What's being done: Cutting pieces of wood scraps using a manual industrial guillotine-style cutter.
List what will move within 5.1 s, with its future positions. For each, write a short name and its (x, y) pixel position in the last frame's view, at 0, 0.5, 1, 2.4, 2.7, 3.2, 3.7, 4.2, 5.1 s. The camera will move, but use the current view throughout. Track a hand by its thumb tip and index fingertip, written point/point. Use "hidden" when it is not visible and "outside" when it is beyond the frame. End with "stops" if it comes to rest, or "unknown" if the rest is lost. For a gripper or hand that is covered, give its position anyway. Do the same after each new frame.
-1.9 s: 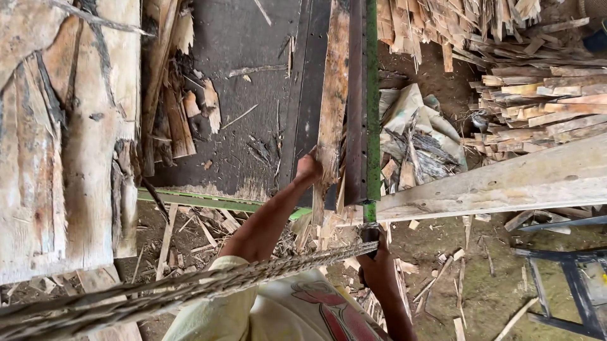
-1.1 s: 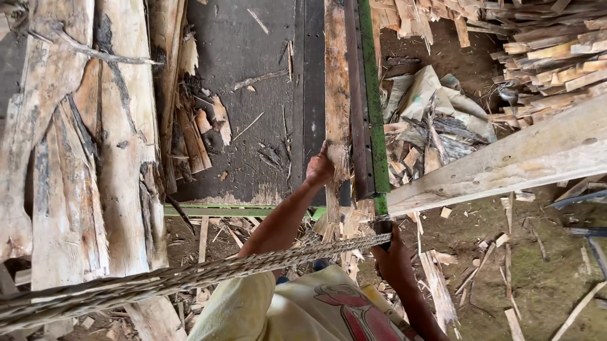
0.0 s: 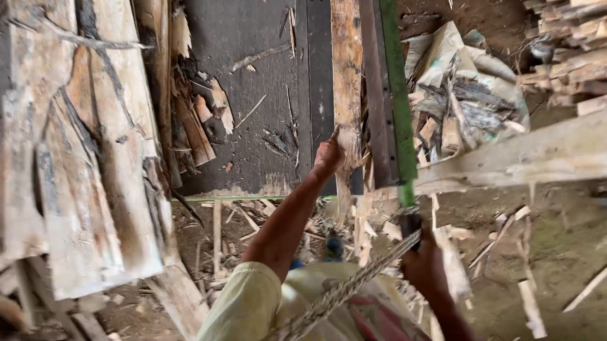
green guillotine blade arm with black handle: (391, 99) (372, 98) (374, 93) (384, 118) (396, 120) (384, 99) (381, 114) (380, 127) (381, 122)
straight narrow wood strip: (347, 95) (344, 88) (293, 132) (209, 140) (216, 135) (185, 132) (131, 72) (222, 141) (217, 128)
left hand: (338, 151)/(335, 128) (340, 151)/(338, 127) (276, 195)/(268, 178) (204, 135)/(208, 125) (206, 132)/(209, 124) (183, 122)/(187, 117) (153, 81)/(143, 66) (260, 148)/(239, 142) (254, 143)/(238, 131)
right hand: (394, 243)/(408, 216) (385, 242)/(389, 225) (389, 252)/(398, 230) (410, 249)/(413, 223) (407, 250)/(421, 233) (388, 242)/(398, 226) (389, 251)/(402, 228) (389, 253)/(400, 229) (383, 251)/(393, 237)

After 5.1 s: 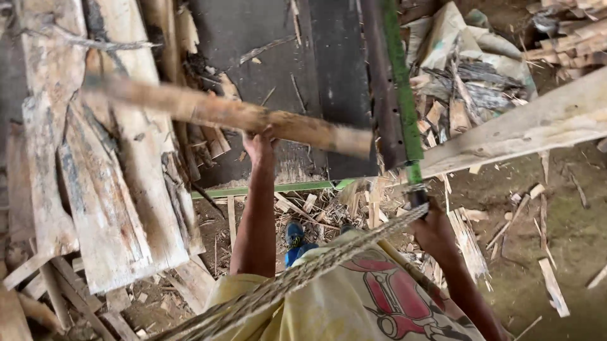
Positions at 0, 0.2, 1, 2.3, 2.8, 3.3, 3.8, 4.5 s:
green guillotine blade arm with black handle: (393, 90) (393, 83) (389, 51) (387, 26) hidden hidden hidden hidden
straight narrow wood strip: (232, 116) (247, 106) (242, 103) hidden hidden hidden hidden hidden
tapered wood strip with dark stains: (102, 166) (102, 166) (102, 166) (102, 166) (102, 166) (102, 166) (129, 165) (176, 176)
left hand: (270, 127)/(252, 118) (279, 150)/(255, 141) (298, 214)/(299, 213) (254, 231)/(241, 220) (154, 245)/(118, 249) (146, 202)/(117, 210) (136, 192)/(140, 194) (190, 216)/(196, 217)
right hand: (409, 216)/(416, 203) (415, 213)/(422, 199) (414, 209)/(422, 198) (422, 205)/(429, 194) unknown

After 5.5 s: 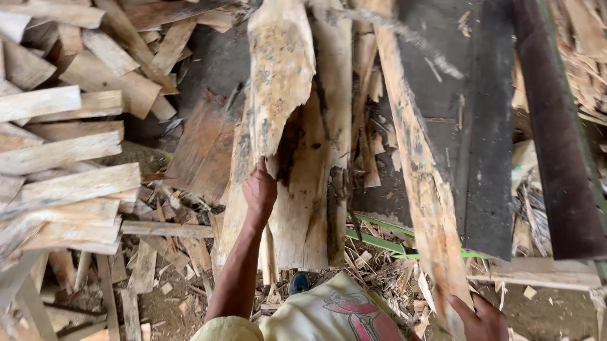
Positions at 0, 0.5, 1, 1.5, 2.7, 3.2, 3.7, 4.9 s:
tapered wood strip with dark stains: (417, 161) (421, 176) (417, 173) (426, 178) (407, 181) hidden hidden (518, 181)
wide mottled veneer sheet with wavy edge: (282, 71) (287, 103) stops
thin gray bark strip: (408, 35) (466, 98) (475, 87) (493, 92) (522, 164) (500, 190) (482, 204) (482, 204)
dark thin wood splinter: hidden hidden hidden hidden (426, 202) (454, 214) outside hidden
left hand: (265, 173)/(265, 160) (365, 233)/(362, 225) (384, 233)/(386, 229) (393, 235)/(394, 235) (280, 315)/(287, 304) unknown
right hand: (454, 299)/(461, 290) (393, 271)/(412, 269) (378, 252)/(405, 237) (384, 253)/(385, 241) (466, 243)/(479, 232) (495, 170)/(486, 167) outside (461, 283)/(452, 267)

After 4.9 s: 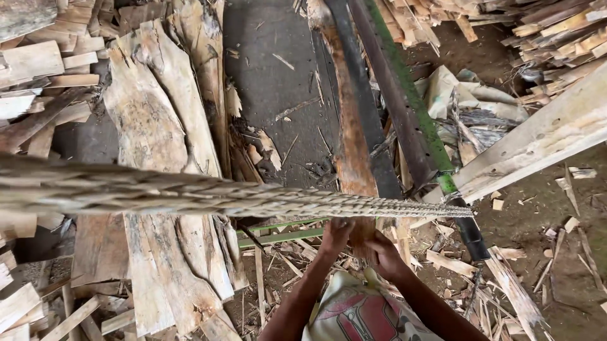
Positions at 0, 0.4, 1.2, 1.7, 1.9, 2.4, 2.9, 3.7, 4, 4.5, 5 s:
green guillotine blade arm with black handle: (403, 95) (403, 95) (403, 95) (403, 95) (403, 95) (403, 95) (421, 83) (413, 100) (413, 100) (413, 100) (403, 91)
tapered wood strip with dark stains: (351, 133) (340, 141) (327, 150) (331, 138) (340, 132) (337, 135) (345, 143) (349, 137) (349, 135) (357, 133) (365, 124)
thin gray bark strip: (382, 145) (382, 145) (382, 145) (390, 152) (395, 166) (388, 165) (388, 165) (388, 165) (391, 170) hidden hidden
left hand: (353, 220)/(349, 215) (324, 221)/(329, 221) (309, 227)/(306, 219) (324, 221)/(320, 218) (337, 214)/(333, 207) (350, 215)/(366, 212) (352, 207)/(351, 205) (388, 190)/(365, 174) (355, 218)/(334, 207) (367, 225)/(358, 214) (370, 201)/(362, 191)
right hand: (366, 239)/(358, 227) (348, 261)/(344, 250) (355, 179)/(359, 157) (380, 193)/(387, 193) (418, 214)/(422, 210) (473, 212)/(449, 208) (454, 227)/(452, 213) (466, 216)/(436, 209) (408, 219)/(413, 216) (455, 235)/(456, 229) (456, 210)/(447, 203)

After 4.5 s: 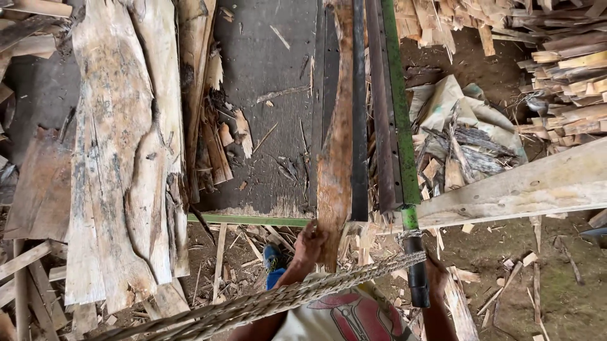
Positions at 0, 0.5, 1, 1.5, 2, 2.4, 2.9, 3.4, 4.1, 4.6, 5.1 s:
green guillotine blade arm with black handle: (392, 114) (387, 109) (377, 110) (379, 116) (373, 118) (377, 114) (382, 120) (376, 129) (392, 98) (395, 88) (394, 95)
tapered wood strip with dark stains: (338, 133) (347, 126) (347, 121) (348, 125) (346, 120) (347, 124) (348, 124) (344, 123) (335, 109) (332, 66) (343, 135)
left hand: (327, 233)/(321, 219) (335, 209)/(330, 196) (336, 191)/(330, 179) (337, 186)/(330, 176) (337, 183)/(327, 170) (339, 184)/(329, 173) (339, 183)/(330, 171) (335, 187)/(327, 175) (344, 182)/(324, 161) (316, 168)/(314, 155) (331, 201)/(327, 187)
right hand: (414, 256)/(416, 249) (412, 253)/(407, 238) (392, 259)/(405, 231) (397, 260)/(410, 226) (378, 253)/(390, 233) (389, 250)/(398, 230) (396, 257)/(404, 232) (379, 256)/(388, 240) (396, 251)/(404, 238) stops

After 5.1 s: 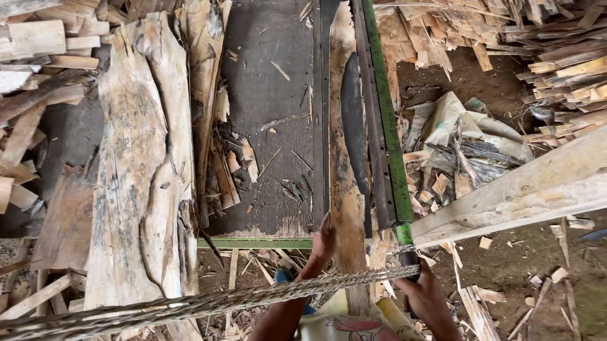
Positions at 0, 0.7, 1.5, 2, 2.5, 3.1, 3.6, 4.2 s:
green guillotine blade arm with black handle: (382, 123) (376, 128) (372, 131) (377, 137) (382, 139) (363, 139) (355, 139) (368, 143)
tapered wood strip with dark stains: (341, 161) (351, 175) (351, 177) (351, 176) (353, 177) (346, 179) (341, 167) (344, 143)
left hand: (334, 226)/(328, 212) (345, 244)/(336, 224) (347, 245)/(338, 223) (344, 241)/(336, 220) (344, 240)/(335, 219) (346, 241)/(336, 220) (338, 227)/(331, 204) (343, 176)/(337, 163)
right hand: (397, 278)/(405, 266) (396, 280)/(401, 263) (393, 277)/(399, 266) (395, 276)/(400, 266) (397, 276)/(405, 264) (397, 282)/(399, 265) (384, 276)/(388, 261) (387, 270)/(393, 255)

